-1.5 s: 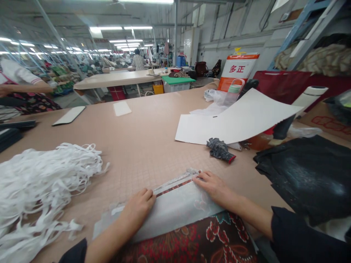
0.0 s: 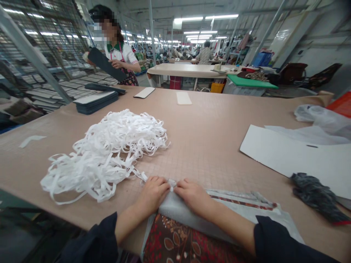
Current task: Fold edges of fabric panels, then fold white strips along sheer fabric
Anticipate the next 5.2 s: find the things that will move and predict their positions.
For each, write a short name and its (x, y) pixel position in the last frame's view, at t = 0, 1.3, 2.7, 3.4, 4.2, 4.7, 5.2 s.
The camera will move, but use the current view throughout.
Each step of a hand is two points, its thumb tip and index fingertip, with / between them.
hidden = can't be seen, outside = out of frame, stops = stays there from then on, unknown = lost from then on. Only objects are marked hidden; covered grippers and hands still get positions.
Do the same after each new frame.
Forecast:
floral fabric panel with sheer grey backing: (219, 218) (206, 216) (214, 212) (225, 258) (263, 260) stops
white fabric strip: hidden hidden hidden hidden (163, 147) (205, 142) (250, 151)
knotted white fabric strip: hidden hidden hidden hidden hidden (180, 140) (201, 141)
left hand: (168, 189)/(170, 190) (171, 192)/(174, 188) (176, 188)/(179, 187) outside (151, 179)/(157, 177) (155, 154)/(154, 140) (145, 147)/(147, 141)
right hand: (179, 194)/(176, 195) (175, 181)/(173, 183) (239, 203)/(233, 203) outside/(278, 260) (166, 149)/(164, 150) (224, 147)/(222, 149) (308, 161)/(312, 162)

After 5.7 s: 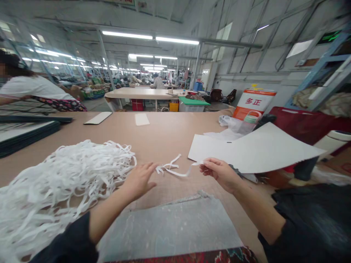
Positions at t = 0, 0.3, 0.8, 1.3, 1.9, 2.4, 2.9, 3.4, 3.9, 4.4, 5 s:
white fabric strip: (191, 167) (213, 157) (214, 151) (216, 144) (247, 150) (180, 176) (166, 203) (154, 214) (160, 216) (160, 213) (160, 210)
knotted white fabric strip: (167, 167) (168, 167) (160, 166) (150, 164) (162, 171) (153, 167) stops
left hand: (152, 184)/(157, 166) (163, 173)/(163, 172) (155, 163)/(153, 153) (215, 183)/(212, 172) (159, 167)/(163, 155) (180, 167)/(180, 167) (155, 192)/(155, 189) (135, 214)/(137, 212) (122, 223)/(123, 227) (120, 223)/(123, 220) (123, 222)/(126, 223)
right hand: (203, 163)/(201, 167) (253, 145)/(257, 145) unknown

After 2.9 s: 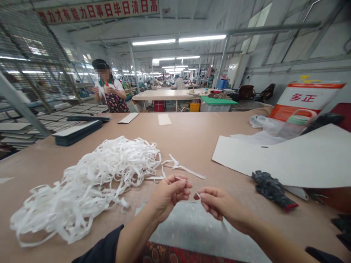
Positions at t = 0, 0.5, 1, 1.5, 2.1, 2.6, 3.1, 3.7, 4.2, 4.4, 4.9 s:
white fabric strip: (196, 195) (182, 205) (186, 208) (186, 206) (186, 204) (186, 203) (186, 201) (188, 201) (192, 202) (192, 201) (186, 202)
left hand: (187, 182)/(186, 181) (165, 201)/(166, 199) (153, 207)/(154, 210) (151, 206)/(153, 204) (153, 206)/(156, 207) (157, 213)/(170, 203) (195, 213)/(201, 205) (205, 209)/(214, 204) (206, 211)/(213, 205) (205, 211)/(213, 205) (197, 214)/(203, 209)
right hand: (199, 192)/(198, 201) (203, 207)/(200, 210) (219, 210)/(218, 211) (217, 207)/(217, 208) (217, 204)/(217, 207) (220, 205)/(218, 206) (223, 203)/(220, 204) (237, 204)/(234, 203) (251, 204)/(245, 200) (251, 204)/(244, 199) (238, 218)/(226, 209)

